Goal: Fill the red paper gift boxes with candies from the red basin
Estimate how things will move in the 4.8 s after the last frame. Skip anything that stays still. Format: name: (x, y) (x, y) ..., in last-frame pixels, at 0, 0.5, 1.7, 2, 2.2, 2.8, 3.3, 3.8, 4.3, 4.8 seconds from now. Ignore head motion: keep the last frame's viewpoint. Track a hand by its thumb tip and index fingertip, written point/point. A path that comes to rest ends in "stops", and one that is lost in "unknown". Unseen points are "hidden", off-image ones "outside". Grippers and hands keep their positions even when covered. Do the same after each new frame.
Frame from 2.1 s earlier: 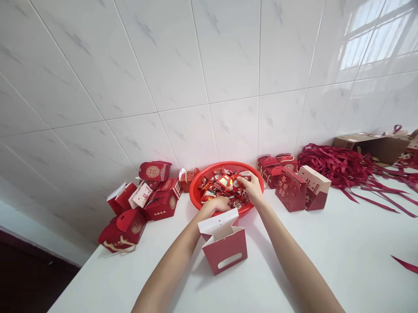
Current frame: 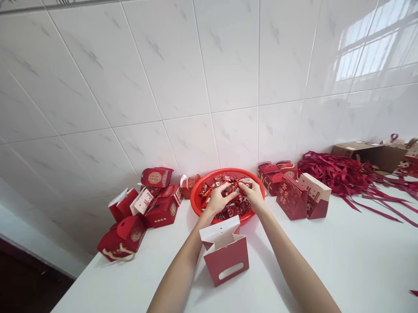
left hand: (237, 193)/(234, 184) (229, 194)/(234, 182) (231, 189)/(231, 189) (231, 189)/(234, 185) (231, 190)/(234, 185) (230, 191)/(234, 183) (225, 194)/(234, 184) (224, 194)/(234, 188) (223, 189)/(225, 186) (199, 231)/(207, 234)

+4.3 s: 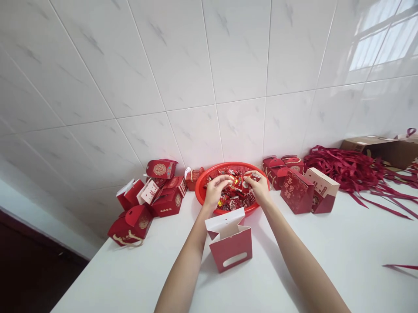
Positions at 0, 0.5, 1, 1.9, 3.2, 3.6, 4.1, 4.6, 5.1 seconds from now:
red gift box with oval window: (231, 244) (231, 244) (233, 244) (233, 246) (232, 255) (240, 257) (251, 257) (291, 208) (296, 190)
handful of wrapped candies: (246, 182) (248, 181) (248, 180) (230, 201) hidden hidden hidden hidden hidden
left hand: (227, 181)/(229, 179) (205, 221)/(212, 224) (222, 226)/(220, 212) (224, 229)/(219, 208) (219, 224)/(213, 209) (222, 234)/(225, 223) (235, 234)/(234, 221) (239, 237)/(242, 232) (244, 241)/(248, 244)
right hand: (243, 175)/(246, 175) (242, 176)/(246, 176) (242, 176)/(245, 175) (220, 205)/(219, 210) (236, 239)/(228, 212) (251, 237)/(239, 229) (263, 236)/(253, 229) (301, 192)/(298, 193) (303, 178)/(303, 181)

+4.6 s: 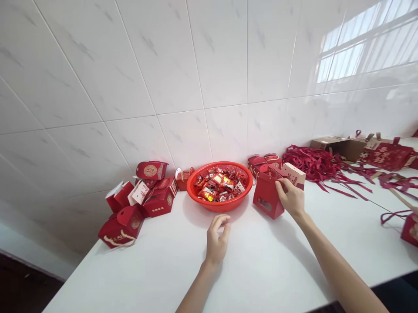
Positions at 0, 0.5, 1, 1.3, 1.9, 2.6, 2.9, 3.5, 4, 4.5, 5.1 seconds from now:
red gift box with oval window: (269, 195) (274, 182) stops
red gift box with rope handles: (121, 228) (121, 228) (121, 228) (121, 228) (121, 228) (136, 227) (182, 228) (218, 235) (218, 233) (221, 238) (223, 244)
left hand: (228, 223)/(231, 219) (232, 226)/(236, 229) (233, 229)/(238, 232) (232, 230)/(238, 231) (193, 215)/(196, 213) (138, 222)/(134, 224) (179, 235)/(175, 227) (217, 240)/(212, 222) (199, 233)/(206, 234) (206, 240)/(211, 221) (208, 247)/(206, 222)
right hand: (276, 181)/(275, 183) (279, 171)/(279, 174) (275, 170)/(282, 167) (256, 184)/(253, 180) outside outside (207, 234)/(201, 231) (221, 227)/(209, 228) (228, 238)/(226, 220) (239, 247)/(233, 222) (241, 254)/(221, 223)

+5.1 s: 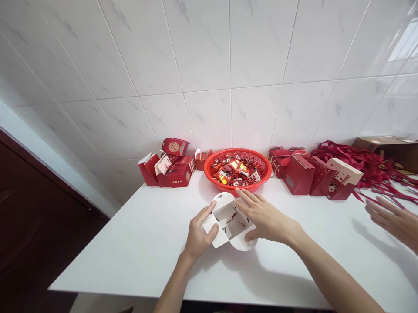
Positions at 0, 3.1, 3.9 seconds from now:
red gift box with rope handles: (230, 223) hidden (243, 221)
left hand: (216, 222)/(217, 200) (214, 199)/(213, 188) (233, 206)/(239, 207)

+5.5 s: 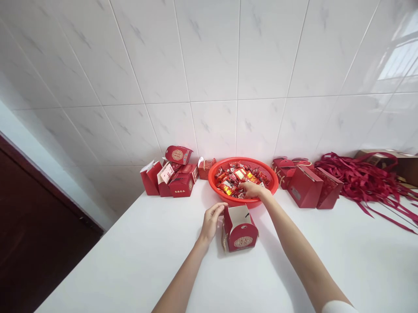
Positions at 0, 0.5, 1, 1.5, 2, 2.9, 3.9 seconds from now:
bunch of red and white candy packets: hidden (241, 178) (237, 176) (215, 198) (252, 185) (271, 210) (272, 206)
left hand: (225, 205)/(229, 206) (226, 206)/(229, 207) (223, 204)/(226, 202) (212, 197)/(217, 197) (251, 188)/(239, 195) (245, 201)/(249, 202) (250, 202)/(255, 202)
right hand: (246, 198)/(236, 191) (240, 186)/(242, 187) (236, 180)/(240, 181) (221, 204)/(217, 198) (254, 182)/(248, 181) (269, 202)/(266, 203) (269, 199)/(267, 202)

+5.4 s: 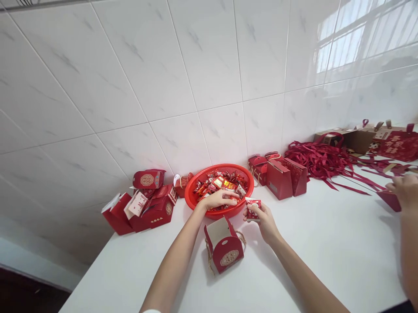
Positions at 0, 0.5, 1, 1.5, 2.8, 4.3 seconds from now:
orange-red wrapped candy: hidden (232, 193) (230, 191) (234, 192) (250, 207) (250, 208)
left hand: (237, 204)/(240, 199) (235, 198)/(238, 189) (236, 197)/(237, 186) (239, 197)/(238, 184) unknown

